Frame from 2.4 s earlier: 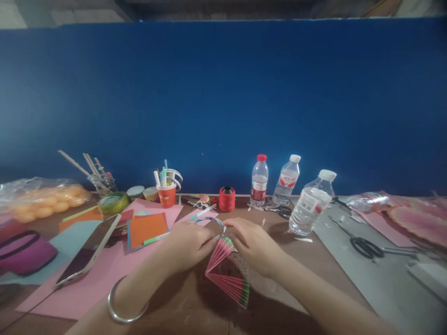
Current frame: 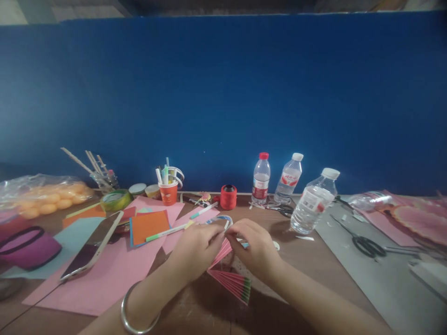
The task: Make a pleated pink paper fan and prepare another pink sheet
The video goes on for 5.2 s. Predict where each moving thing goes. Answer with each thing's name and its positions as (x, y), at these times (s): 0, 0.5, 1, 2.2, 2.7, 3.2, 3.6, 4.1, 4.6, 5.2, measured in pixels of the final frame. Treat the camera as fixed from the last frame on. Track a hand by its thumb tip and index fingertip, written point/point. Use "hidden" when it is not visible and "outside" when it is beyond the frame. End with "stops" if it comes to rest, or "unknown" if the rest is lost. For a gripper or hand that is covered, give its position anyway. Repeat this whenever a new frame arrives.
pleated pink paper fan: (225, 275) (225, 275) (225, 275) (209, 276) (220, 259) (208, 227) (210, 248) (238, 243) (237, 240) (243, 238)
thin roll of double-sided tape: (220, 224) (219, 224) (223, 226) (181, 228) stops
white strip of double-sided tape: hidden hidden hidden (259, 210) (267, 257) outside (230, 294) (227, 282) (228, 278) (230, 279)
left hand: (222, 233)/(221, 247) (220, 235)/(224, 247) (225, 234)/(226, 253) (224, 235)/(223, 233) (214, 220)/(219, 226) (212, 227)/(216, 223) (213, 244)/(214, 244) stops
right hand: (231, 235)/(228, 239) (231, 235)/(228, 240) (232, 239)/(231, 249) (262, 211)/(262, 192) (253, 213)/(252, 209) (195, 268)/(198, 264) (213, 245)/(216, 247) (213, 246)/(213, 246) (212, 250)/(219, 245) (216, 248)/(219, 250)

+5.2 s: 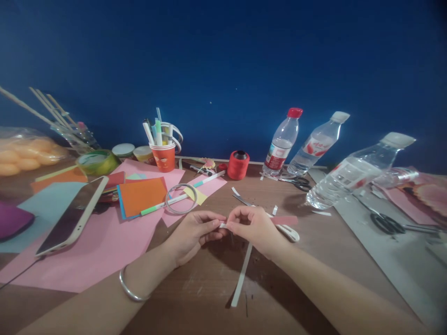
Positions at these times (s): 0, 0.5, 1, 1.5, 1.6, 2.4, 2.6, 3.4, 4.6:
pleated pink paper fan: (272, 221) (272, 222) (273, 227) (273, 226) (273, 226) (244, 222) (245, 223) (246, 223) (232, 219)
white strip of double-sided tape: (247, 261) (247, 260) (248, 261) (248, 262) (248, 262) (248, 261) (250, 260) (254, 257) (256, 246)

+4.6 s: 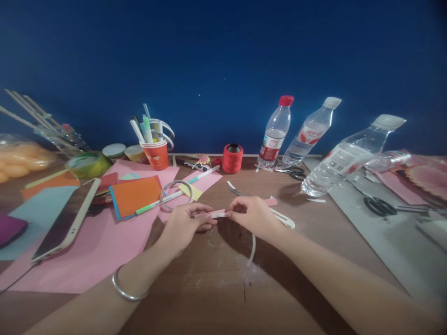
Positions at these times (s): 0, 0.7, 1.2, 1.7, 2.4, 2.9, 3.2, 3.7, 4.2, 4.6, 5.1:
pleated pink paper fan: (227, 213) (225, 226) (222, 236) (229, 232) (231, 230) (230, 230) (230, 230) (233, 230) (227, 235) stops
white strip of double-sided tape: (251, 237) (222, 226) (219, 235) (226, 232) (227, 231) (228, 230) (228, 230) (234, 229) (229, 235) stops
left hand: (212, 214)/(212, 211) (208, 226)/(212, 225) (187, 240)/(201, 238) (193, 268)/(210, 240) (196, 264)/(209, 237) (199, 261)/(216, 234) (212, 256)/(219, 234) (222, 257)/(231, 234) (208, 260)/(221, 235) (212, 258)/(223, 235) (207, 257)/(217, 240)
right hand: (228, 214)/(229, 217) (231, 224)/(234, 227) (226, 235)/(235, 244) (237, 231)/(244, 237) (239, 228)/(248, 233) (237, 230)/(248, 233) (238, 229)/(248, 233) (235, 229)/(252, 233) (234, 235)/(249, 246) (248, 232)/(259, 243) (240, 234)/(258, 240)

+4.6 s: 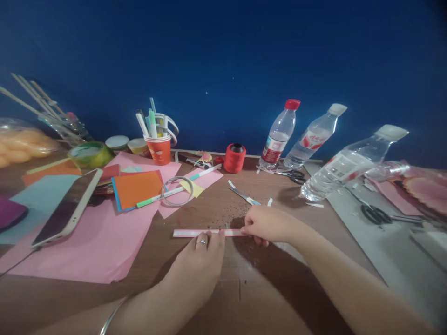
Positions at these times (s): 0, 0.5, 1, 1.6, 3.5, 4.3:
pleated pink paper fan: (229, 233) (226, 233) (227, 233) (228, 233) (194, 248) (194, 259)
white strip of double-sided tape: (230, 233) (228, 232) (229, 233) (231, 233) (195, 248) (196, 258)
small black-handled scissors: (292, 175) (292, 175) (292, 175) (292, 175) (288, 176) (261, 189)
left hand: (210, 254)/(222, 232) (205, 252)/(215, 237) (203, 253)/(221, 230) (200, 255)/(221, 232) (232, 187)/(227, 208) (240, 197)/(233, 217)
right hand: (247, 231)/(257, 242) (239, 232)/(256, 240) (239, 233)/(257, 241) (245, 236)/(265, 242) (275, 188)/(279, 181) (273, 195)/(272, 193)

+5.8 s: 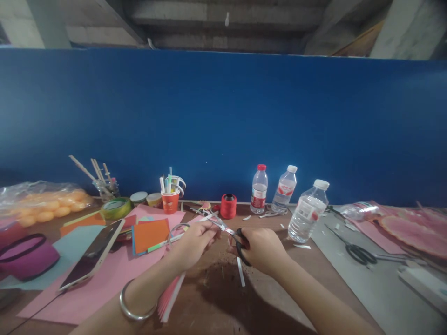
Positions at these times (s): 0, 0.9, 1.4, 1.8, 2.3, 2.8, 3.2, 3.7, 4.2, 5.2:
pleated pink paper fan: (179, 277) (180, 279) (189, 273) (206, 268) (206, 282) (214, 281) (246, 284) (247, 283) (254, 285) (252, 283)
white strip of double-sided tape: (180, 281) (180, 283) (189, 275) (196, 282) (204, 290) (213, 282) (256, 299) (257, 299) (261, 298) (257, 291)
small black-handled scissors: (234, 234) (236, 235) (253, 222) (257, 226) stops
left hand: (220, 226)/(219, 239) (220, 223)/(219, 239) (216, 219)/(221, 235) (219, 221)/(220, 226) (231, 239)/(230, 237) (230, 239)/(225, 247) (225, 239)/(225, 248) (225, 245)/(224, 252) (226, 251)/(226, 258) (226, 249)/(226, 257)
right hand: (233, 245)/(246, 245) (234, 243)/(246, 245) (254, 233)/(260, 226) (234, 237)/(232, 237) (229, 238)/(228, 237) (229, 238)/(229, 244) (228, 246)/(227, 244) (231, 247)/(228, 251) (232, 251)/(231, 258) (232, 249)/(234, 254)

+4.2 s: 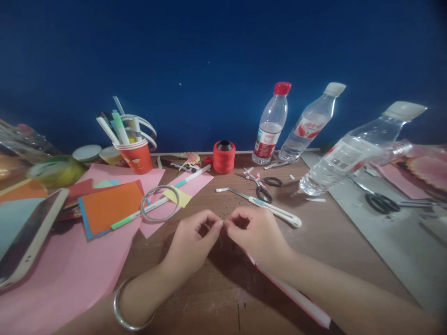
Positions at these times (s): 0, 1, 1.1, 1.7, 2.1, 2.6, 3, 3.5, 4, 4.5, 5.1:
pleated pink paper fan: (262, 268) (259, 266) (254, 260) (226, 214) (213, 193) (211, 196) (216, 200) (218, 200) (213, 205) (216, 201) (215, 195)
white strip of double-sided tape: (269, 275) (263, 269) (256, 261) (247, 214) (286, 184) (325, 183) (294, 188) stops
left hand: (220, 223)/(220, 232) (220, 221)/(220, 231) (218, 218)/(217, 226) (182, 196)/(185, 198) (172, 197)/(168, 198) (172, 196)/(168, 198) unknown
right hand: (229, 224)/(228, 233) (229, 222)/(231, 228) (230, 217)/(233, 223) (266, 182)/(269, 186) (347, 157)/(355, 157) (348, 158)/(331, 155) (227, 209)/(223, 191) (226, 199)/(227, 196) (215, 212)/(216, 202) (220, 208)/(219, 208) (219, 211)/(218, 209)

